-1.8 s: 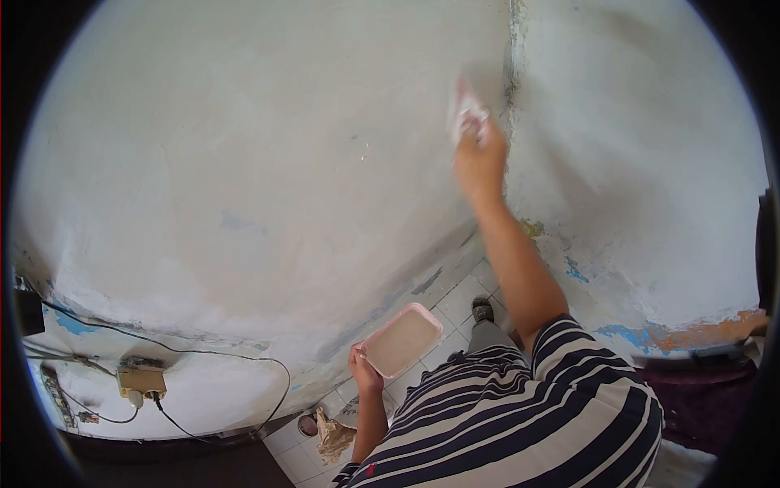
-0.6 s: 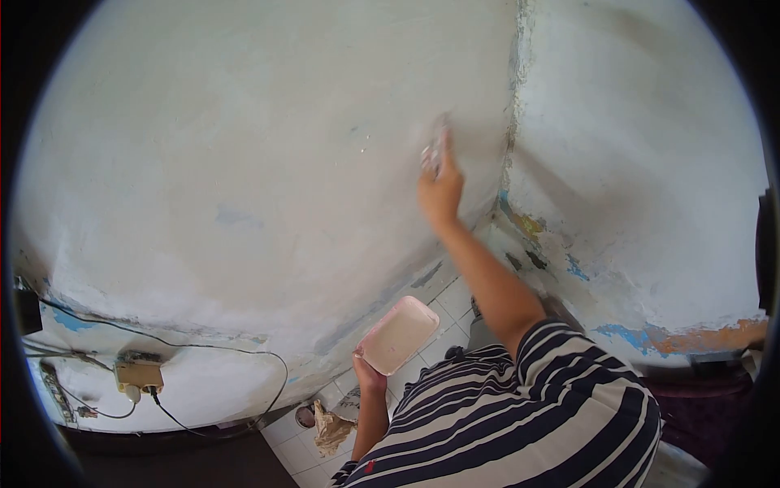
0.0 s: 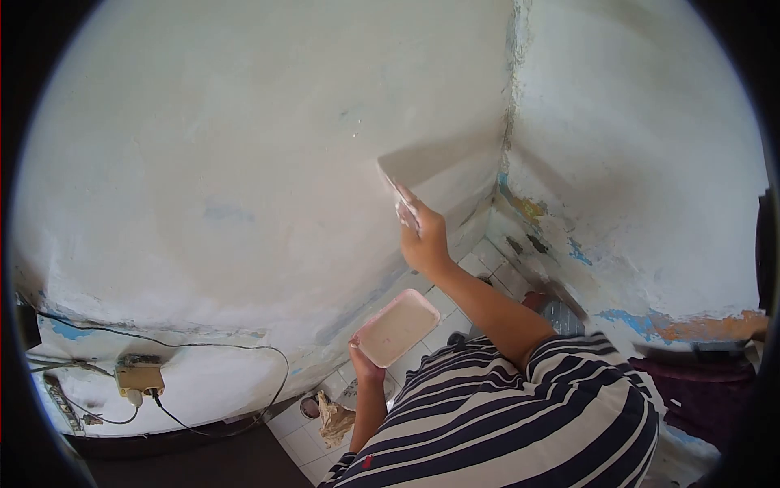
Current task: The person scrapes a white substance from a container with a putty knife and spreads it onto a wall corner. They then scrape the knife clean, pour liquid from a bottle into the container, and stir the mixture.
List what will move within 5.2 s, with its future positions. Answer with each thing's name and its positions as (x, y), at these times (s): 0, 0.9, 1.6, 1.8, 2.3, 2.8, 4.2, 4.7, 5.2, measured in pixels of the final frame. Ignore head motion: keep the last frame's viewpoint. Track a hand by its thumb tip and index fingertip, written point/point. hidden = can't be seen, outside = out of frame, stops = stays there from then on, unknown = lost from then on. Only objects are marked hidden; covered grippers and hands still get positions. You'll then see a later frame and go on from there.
red putty knife: (397, 190) (432, 165) (429, 200) (469, 145) (457, 141) (434, 145) (449, 113) (446, 113) (487, 109)
left hand: (353, 337)/(369, 323) (353, 348)/(365, 340) (359, 341)/(372, 331) (362, 337)/(374, 325) (358, 337)/(370, 330) (364, 332)/(375, 326) (353, 332)/(365, 324) stops
right hand: (402, 212)/(399, 183) (424, 175)/(436, 150) (430, 218)/(430, 201) (463, 161)/(470, 146) (447, 158)/(463, 135) (428, 162)/(442, 137) (444, 138)/(457, 100) (439, 139)/(457, 103) (472, 128)/(484, 100)

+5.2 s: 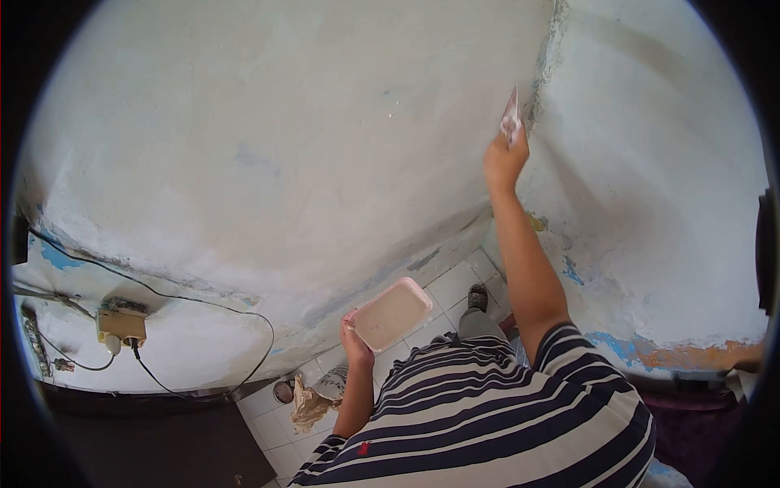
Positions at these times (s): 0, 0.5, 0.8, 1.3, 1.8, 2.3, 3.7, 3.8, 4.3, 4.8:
pink plastic container: (390, 315) (388, 315) (389, 316) (397, 297) (407, 293) (417, 281) (435, 244) (427, 254) (400, 317) (379, 342)
red putty knife: (512, 117) (507, 108) (399, 179) (400, 185) (411, 147) (424, 139) (450, 248) (440, 260) (405, 332) (414, 341)
left hand: (347, 318)/(356, 311) (342, 319)/(353, 312) (345, 317)/(354, 312) (351, 300)/(357, 293) (366, 296)/(371, 288) (373, 281)/(378, 276) (393, 261)/(406, 248) (384, 273)/(397, 258) (361, 338)/(373, 330) (340, 368)/(353, 359)
right hand: (496, 131)/(510, 108) (489, 125)/(491, 112) (406, 211)/(403, 174) (422, 210)/(414, 174) (423, 183)/(419, 141) (439, 175)/(433, 137) (472, 275)/(449, 256) (464, 290)/(440, 273) (431, 352)/(403, 340) (440, 360)/(414, 349)

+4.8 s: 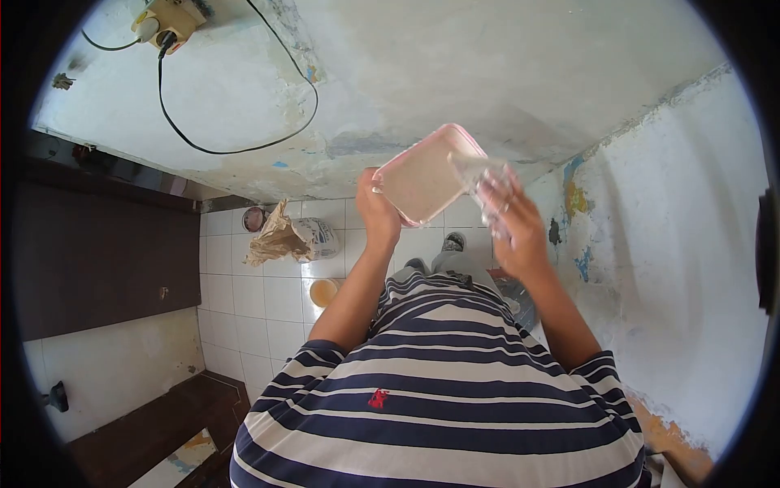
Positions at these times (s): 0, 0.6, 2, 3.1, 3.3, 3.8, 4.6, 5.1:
red putty knife: (483, 181) (510, 206) (464, 213) (473, 172) (468, 167) (465, 171) stops
left hand: (372, 176)/(387, 179) (363, 169)/(379, 173) (364, 161)/(380, 160) (388, 169)/(398, 176) (390, 166)/(399, 174) (379, 159)/(395, 161) (391, 158)/(408, 164) (396, 160)/(413, 166)
right hand: (491, 220)/(482, 186) (511, 237)/(510, 213) (471, 244)/(458, 217) (485, 196)/(480, 169) (486, 206)/(474, 178) (473, 209)/(459, 182) stops

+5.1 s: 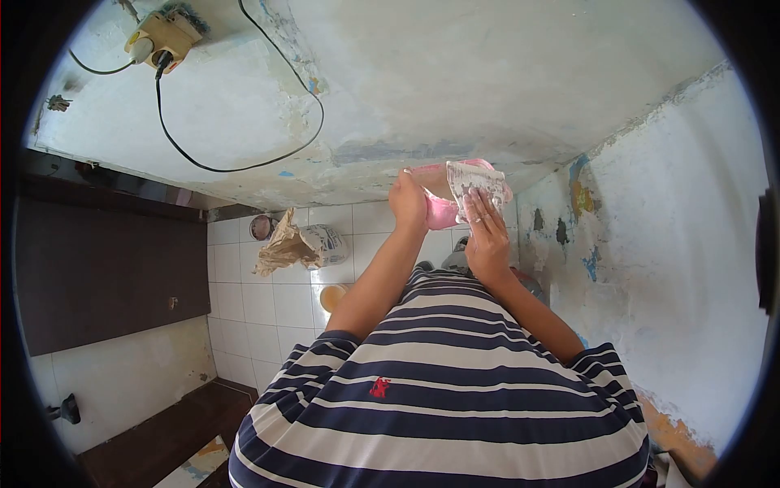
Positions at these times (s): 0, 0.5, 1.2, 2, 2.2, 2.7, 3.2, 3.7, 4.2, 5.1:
pink plastic container: (445, 192) (451, 198) (443, 176) (451, 200) (458, 208) (457, 207) (453, 194) (451, 194) (446, 189) (435, 175)
red putty knife: (475, 187) (478, 193) (537, 178) (516, 193) (508, 200) (499, 237) (504, 205) (486, 215) (495, 192) (500, 192)
left hand: (404, 171)/(420, 177) (406, 170)/(427, 176) (387, 171)/(402, 170) (399, 186)/(410, 173) (412, 194)/(411, 172) (416, 192)/(411, 170) (428, 192)/(409, 163) (432, 189)/(404, 161) (427, 187)/(397, 160) (416, 175)/(379, 156)
right hand: (479, 224)/(469, 198) (483, 228)/(471, 204) (549, 206)/(551, 185) (538, 201)/(540, 176) (533, 204)/(526, 182) (516, 240)/(495, 229) (520, 206)/(506, 189) (500, 214)/(484, 200) (502, 182)/(489, 164) (508, 176)/(504, 164)

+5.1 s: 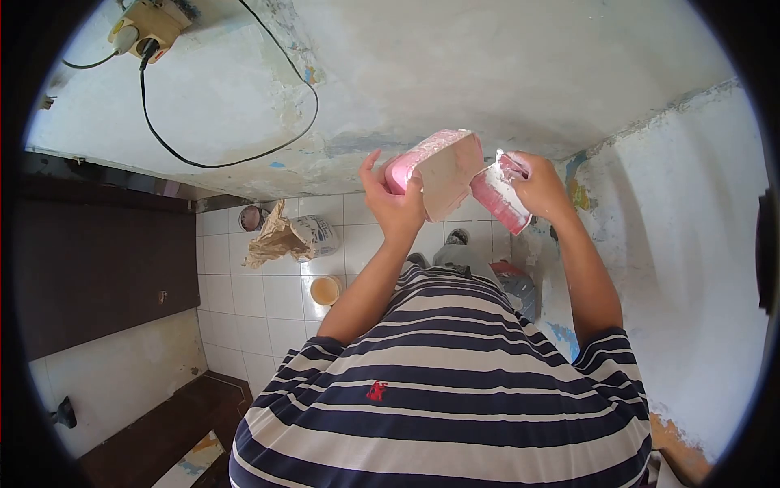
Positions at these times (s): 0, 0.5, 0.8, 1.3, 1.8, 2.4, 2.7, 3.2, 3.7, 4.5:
pink plastic container: (438, 173) (425, 165) (424, 159) (425, 152) (430, 156) (427, 162) (426, 159) (414, 149) (431, 156) (431, 157)
red putty knife: (503, 193) (503, 184) (485, 185) (468, 186) (495, 171) (485, 179) (504, 174) (499, 182) (500, 170) (490, 157)
left hand: (418, 174)/(379, 152) (400, 169)/(361, 152) (374, 163)/(358, 161) (375, 160)/(386, 161) (388, 162)/(390, 154) (386, 165)/(387, 159) (380, 163)/(386, 161) (364, 160)/(375, 158) (374, 162)/(389, 158) (382, 164)/(393, 166)
right hand: (513, 177)/(508, 164) (520, 168)/(515, 149) (504, 188)/(506, 173) (489, 186)/(490, 167) (515, 169)/(516, 149) (504, 169)/(505, 153) (518, 163)/(520, 145) (519, 193)/(501, 174) (499, 200)/(483, 188) (503, 168)/(500, 146)

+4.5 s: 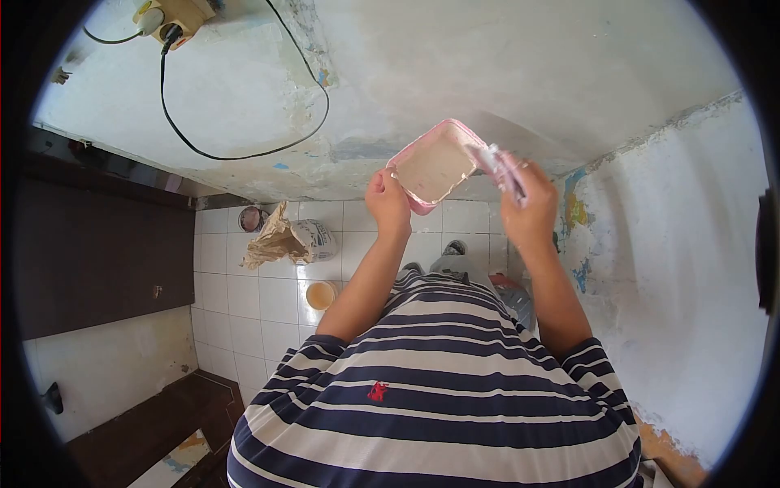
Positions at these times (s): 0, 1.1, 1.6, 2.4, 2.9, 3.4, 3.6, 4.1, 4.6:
pink plastic container: (436, 165) (441, 169) (443, 171) (441, 172) (449, 182) stops
red putty knife: (495, 166) (506, 183) (488, 206) (473, 211) (483, 196) (490, 176) (491, 187) (484, 200) (513, 189)
left hand: (389, 168)/(399, 172) (389, 173)/(402, 173) (392, 168)/(404, 172) (412, 178)/(405, 166) (418, 181)/(411, 168) (409, 172)/(410, 166) (408, 172)/(409, 169) (406, 174)/(412, 175) (396, 178)/(406, 181)
right hand: (506, 177)/(505, 155) (519, 195)/(512, 181) (504, 214)/(494, 199) (491, 217)/(472, 209) (500, 202)/(478, 198) (507, 182)/(493, 177) (509, 191)/(494, 184) (497, 211)/(480, 198) (530, 210)/(512, 196)

